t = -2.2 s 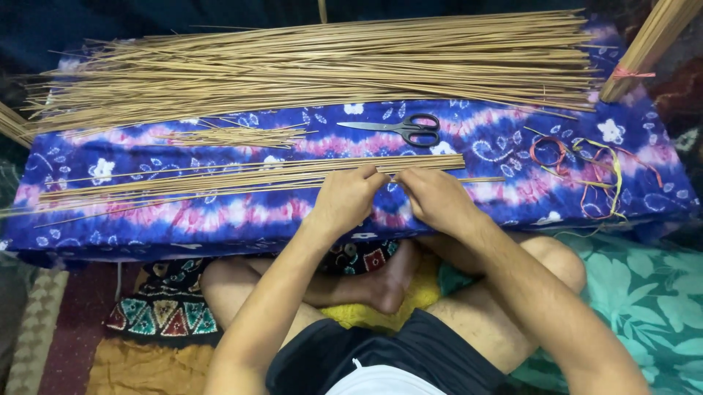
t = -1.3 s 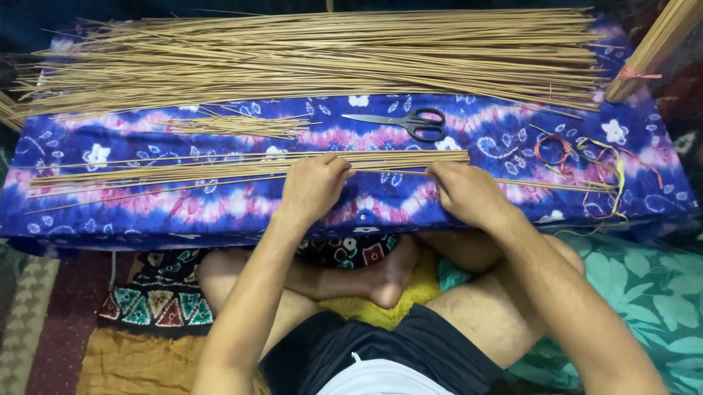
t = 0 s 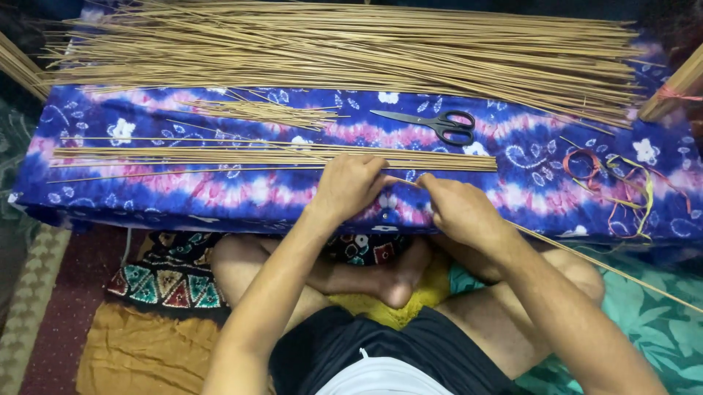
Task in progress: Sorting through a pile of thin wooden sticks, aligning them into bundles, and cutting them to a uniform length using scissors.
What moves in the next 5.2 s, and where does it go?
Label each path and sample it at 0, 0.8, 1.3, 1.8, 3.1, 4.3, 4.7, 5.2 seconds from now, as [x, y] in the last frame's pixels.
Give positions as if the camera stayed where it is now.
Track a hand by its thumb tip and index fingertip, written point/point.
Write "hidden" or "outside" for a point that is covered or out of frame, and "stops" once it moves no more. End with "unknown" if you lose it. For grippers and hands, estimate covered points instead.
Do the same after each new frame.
black-handled scissors: [435, 124] [435, 124] [435, 124] [435, 124] [431, 125] [405, 141] [406, 141] [408, 135]
thin wooden stick: [467, 204] [444, 210] [411, 168] [402, 178] [416, 202] stops
left hand: [385, 179]/[383, 169] [385, 174]/[384, 165] [376, 160]/[367, 142] [378, 150]/[386, 139] [378, 157]/[387, 147] [378, 161]/[388, 150] stops
right hand: [438, 206]/[425, 189] [438, 210]/[415, 192] [441, 195]/[418, 185] [432, 197]/[412, 186] [424, 150]/[454, 140] [416, 153]/[432, 139] [413, 161]/[436, 139] [426, 156]/[432, 131]

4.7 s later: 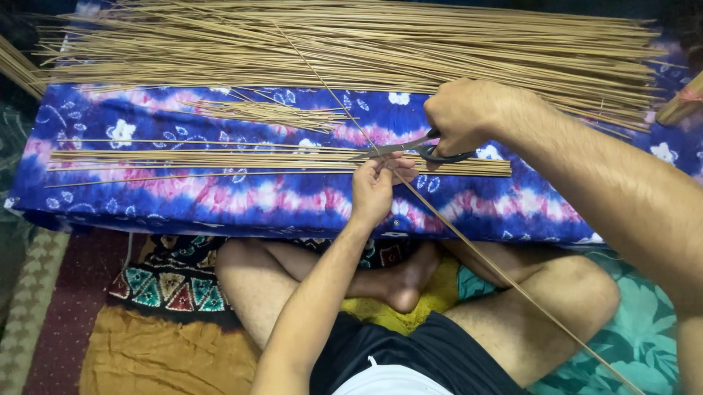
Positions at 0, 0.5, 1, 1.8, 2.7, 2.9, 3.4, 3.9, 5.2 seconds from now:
black-handled scissors: [422, 145] [424, 139] [417, 134] [405, 129] [442, 123] stops
thin wooden stick: [431, 207] [431, 208] [434, 210] [488, 263] [490, 243] [495, 229] [546, 221] [533, 201] [349, 166]
left hand: [389, 165]/[402, 153] [392, 162]/[404, 155] [391, 156]/[401, 153] [389, 158]/[400, 155] [386, 147]/[395, 137] [358, 122]/[367, 111] [355, 134]/[328, 103] [366, 171]/[368, 171] [377, 169]/[375, 169]
right hand: [430, 166]/[454, 142] [444, 161]/[449, 135] [439, 137]/[455, 139] [423, 111]/[435, 117] [420, 148]/[422, 160] [432, 179]/[425, 193] [437, 178]/[436, 183] [460, 187]/[454, 190] [468, 179]/[460, 173]

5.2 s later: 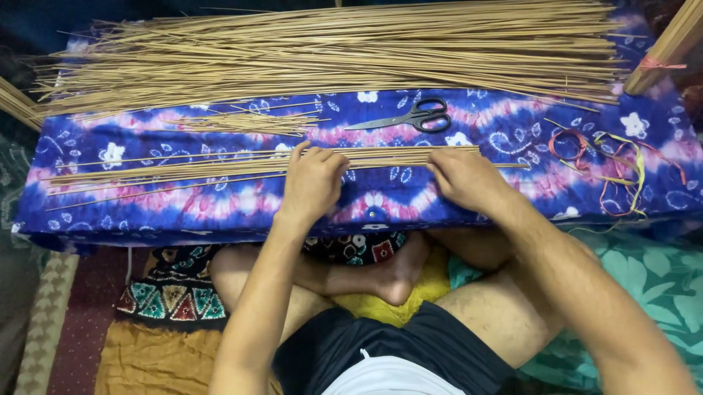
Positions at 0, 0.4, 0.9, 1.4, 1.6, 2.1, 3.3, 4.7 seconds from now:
thin wooden stick: [319, 167] [282, 167] [269, 161] [273, 163] [275, 163] [274, 164] hidden hidden
left hand: [346, 167]/[344, 167] [358, 166]/[358, 166] [360, 149]/[359, 150] [362, 151]/[361, 151] [360, 152]/[360, 147] [359, 158]/[357, 153] [357, 155]/[358, 150] [337, 95]/[335, 89]
right hand: [432, 168]/[426, 163] [417, 165]/[413, 166] [479, 144]/[481, 135] [482, 149]/[482, 140] [481, 150]/[482, 140] [478, 150]/[479, 141] [494, 156]/[483, 147] [399, 69]/[400, 63]

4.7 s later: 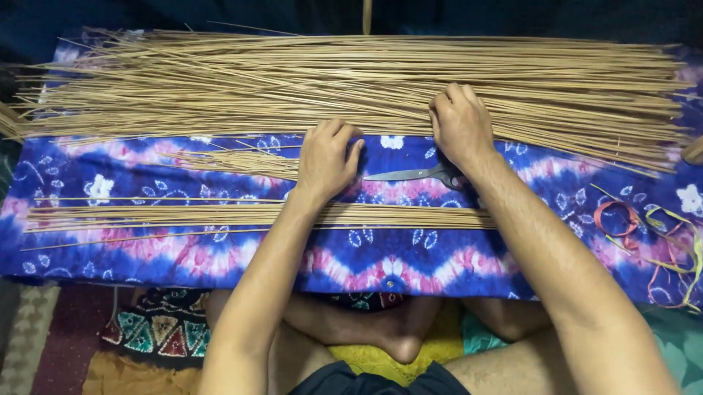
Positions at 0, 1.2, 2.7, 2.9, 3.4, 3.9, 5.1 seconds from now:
thin wooden stick: hidden [386, 118] [280, 217] [245, 217] [237, 218] [258, 204] [268, 208]
left hand: [361, 144]/[360, 137] [352, 128]/[330, 98] [353, 220]/[354, 221] [337, 216]/[339, 216] [395, 221]/[398, 221] [392, 210]/[391, 210] [388, 200]/[390, 197]
right hand: [432, 113]/[435, 109] [470, 123]/[471, 127] [486, 222]/[483, 217] [504, 222]/[500, 217] [509, 222]/[507, 214] [519, 219]/[517, 212] [523, 217]/[520, 213]

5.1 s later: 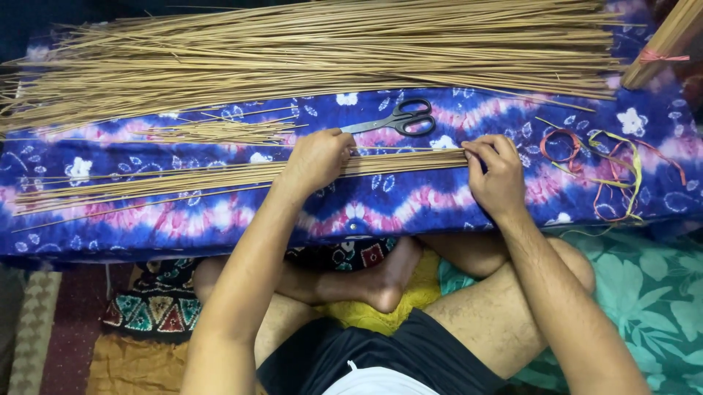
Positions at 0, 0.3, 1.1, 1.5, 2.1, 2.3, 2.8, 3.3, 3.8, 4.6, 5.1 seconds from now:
thin wooden stick: [231, 166] [230, 164] [228, 177] [233, 180] [230, 192] [219, 203] [222, 199] [259, 179] [298, 176] [379, 191] [400, 196]
left hand: [347, 154]/[347, 150] [347, 156]/[350, 151] [351, 167]/[357, 166] [352, 168]/[355, 170] [353, 173]/[357, 175] [364, 186]/[365, 189] [366, 192]/[362, 189] [365, 187]/[359, 181] [334, 177]/[329, 167] [353, 185]/[349, 169] [332, 181]/[330, 166]
right hand: [468, 151]/[463, 146] [467, 150]/[461, 146] [469, 155]/[479, 144] [467, 159]/[481, 139] [475, 170]/[497, 137] [447, 168]/[450, 141] [390, 197]/[388, 195] [384, 197]/[381, 191] [417, 195]/[414, 190] [387, 209]/[384, 196] [421, 207]/[413, 201]

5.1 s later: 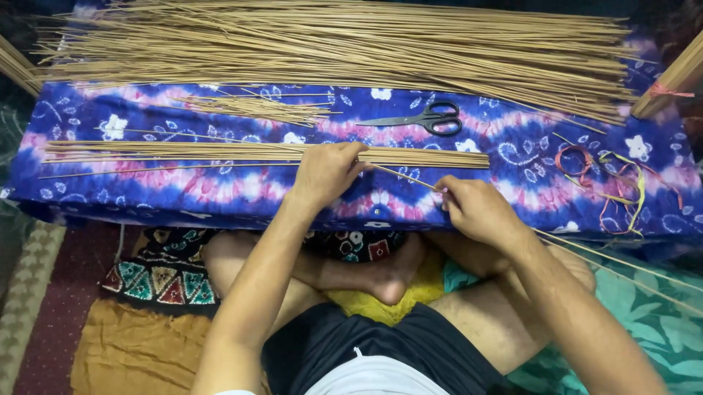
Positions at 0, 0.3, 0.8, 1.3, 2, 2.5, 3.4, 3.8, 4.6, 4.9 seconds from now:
thin wooden stick: [428, 185] [443, 205] [451, 207] [425, 191] [396, 189] [386, 182] [389, 184] [389, 199] [352, 192] [353, 191]
left hand: [364, 165]/[365, 151] [394, 183]/[393, 168] [375, 168]/[375, 151] [393, 179]/[388, 163] [363, 148]/[371, 141] [363, 152]/[372, 146] [362, 150]/[372, 144] [349, 157]/[358, 151] [314, 158]/[323, 151] [317, 158]/[326, 151]
right hand: [447, 198]/[439, 193] [411, 199]/[408, 193] [432, 196]/[423, 193] [428, 197]/[408, 182] [418, 196]/[400, 180] [457, 114]/[458, 107] [454, 121]/[452, 125] [425, 163]/[421, 164] [377, 243]/[380, 238] [379, 238]/[377, 233]

